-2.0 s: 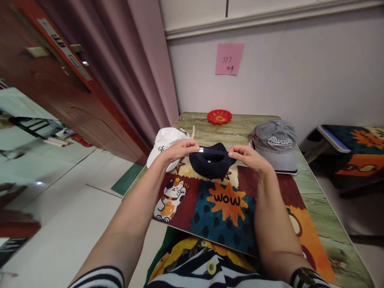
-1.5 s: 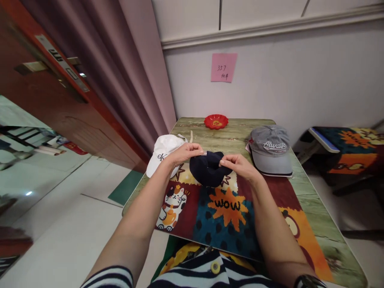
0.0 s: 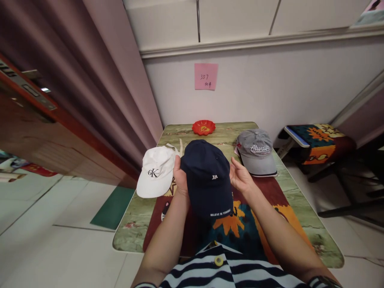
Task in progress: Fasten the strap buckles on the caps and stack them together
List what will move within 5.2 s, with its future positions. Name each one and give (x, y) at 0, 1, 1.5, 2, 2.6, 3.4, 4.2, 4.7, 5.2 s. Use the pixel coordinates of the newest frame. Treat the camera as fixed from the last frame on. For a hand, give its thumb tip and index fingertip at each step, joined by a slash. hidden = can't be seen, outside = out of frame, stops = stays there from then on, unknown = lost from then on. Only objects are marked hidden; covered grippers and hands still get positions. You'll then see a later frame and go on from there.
navy baseball cap: (208, 178) (258, 148) (256, 147) (256, 144) (255, 145) (257, 149) stops
white CK logo cap: (156, 170) (156, 170) (156, 170) (156, 170) (156, 170) (160, 171) (162, 160) (211, 179) (212, 183)
left hand: (178, 156)/(195, 151) (216, 186)/(216, 185) (215, 187)/(215, 185) (215, 187)/(215, 186) (215, 190)/(216, 188) (148, 162)/(150, 154) (152, 152)/(153, 154) (175, 163)/(181, 164) (181, 165)/(201, 160)
right hand: (228, 159)/(222, 160) (271, 160)/(276, 161) (273, 161)/(275, 160) (252, 157)/(275, 150) (250, 157)/(273, 152) (210, 177)/(212, 170) (207, 173)/(210, 166) (227, 155)/(208, 155) (234, 159)/(212, 157)

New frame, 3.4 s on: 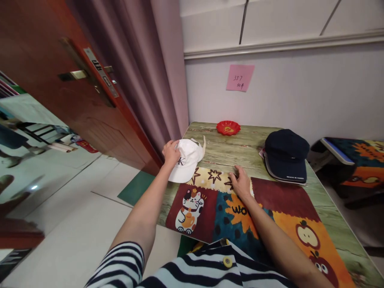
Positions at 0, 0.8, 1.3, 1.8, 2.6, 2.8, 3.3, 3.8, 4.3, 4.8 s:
white CK logo cap: (185, 159) (193, 147) (236, 172) (236, 175) (235, 166) (232, 168) (229, 170) (229, 170) (229, 171) (228, 175)
left hand: (177, 149)/(179, 143) (187, 139)/(187, 140) (205, 151)/(208, 154) (211, 154)/(228, 154) (223, 155)/(219, 154) (224, 158)/(221, 158) (217, 161)/(218, 158) (228, 170)/(225, 165) (226, 169)/(225, 168) (231, 167)/(223, 167)
right hand: (231, 173)/(234, 167) (231, 168)/(234, 162) (257, 152)/(236, 149) (264, 157)/(239, 152) (254, 165)/(253, 162) (254, 169)/(247, 165) (242, 169)/(238, 168) (239, 167)/(233, 167) (229, 163)/(232, 165) (229, 166)/(232, 167)

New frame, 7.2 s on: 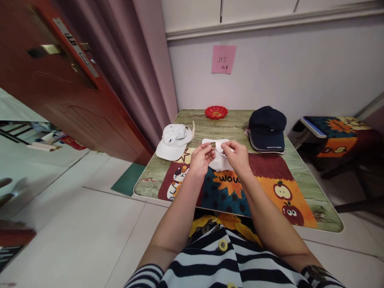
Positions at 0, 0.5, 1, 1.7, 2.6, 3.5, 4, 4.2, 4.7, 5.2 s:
left hand: (212, 146)/(209, 144) (211, 145)/(208, 144) (214, 146)/(211, 146) (215, 146)/(212, 146) (216, 148)/(213, 148) (215, 147)/(212, 150) (215, 145)/(213, 151) (219, 148)/(216, 154) (215, 146)/(213, 151) (204, 142)/(199, 139)
right hand: (223, 145)/(222, 149) (222, 146)/(221, 151) (220, 148)/(219, 152) (220, 148)/(219, 152) (226, 148)/(224, 151) (225, 149)/(224, 152) (224, 149)/(223, 152) (222, 148)/(222, 152) (223, 150)/(223, 152) (238, 144)/(232, 147)

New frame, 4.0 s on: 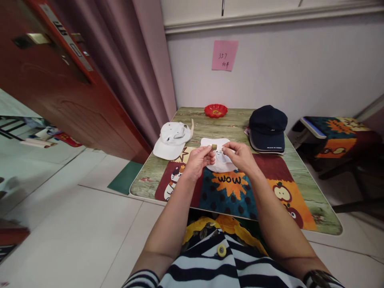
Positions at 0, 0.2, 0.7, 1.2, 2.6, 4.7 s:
left hand: (214, 145)/(212, 151) (218, 149)/(215, 154) (214, 146)/(212, 152) (203, 142)/(198, 138) (214, 150)/(213, 150) (196, 139)/(215, 139)
right hand: (223, 149)/(222, 152) (222, 149)/(221, 152) (223, 150)/(223, 152) (238, 144)/(232, 148) (233, 145)/(230, 147) (243, 141)/(230, 138)

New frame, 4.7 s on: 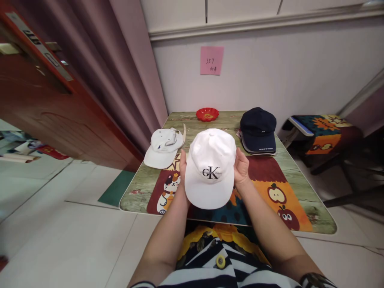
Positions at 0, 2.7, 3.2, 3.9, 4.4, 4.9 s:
white CK logo cap: (211, 166) hidden (258, 129) stops
white cap with small pony logo: (163, 146) (163, 146) (163, 146) (167, 145) (177, 129) (206, 145)
left hand: (186, 148)/(206, 146) (213, 166)/(213, 167) (177, 143)/(176, 141) (162, 134)/(163, 135) (170, 114)/(168, 117) (180, 125)/(190, 134)

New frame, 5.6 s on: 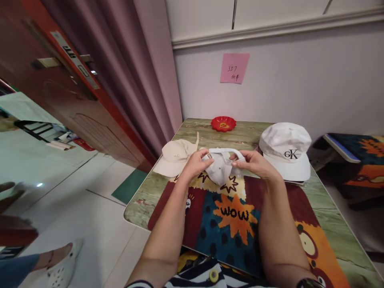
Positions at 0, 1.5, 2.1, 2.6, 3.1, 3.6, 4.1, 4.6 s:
white cap with small pony logo: (221, 166) (227, 172) (225, 173) (227, 171) (227, 167) (228, 167) stops
left hand: (215, 161)/(215, 156) (220, 157)/(221, 150) (220, 158)/(222, 153) (220, 157)/(222, 153) (223, 156)/(221, 149) (228, 155)/(225, 149) stops
right hand: (233, 164)/(231, 160) (224, 151)/(226, 152) (220, 152)/(218, 155) (228, 150)/(226, 154) (235, 151)/(236, 158) stops

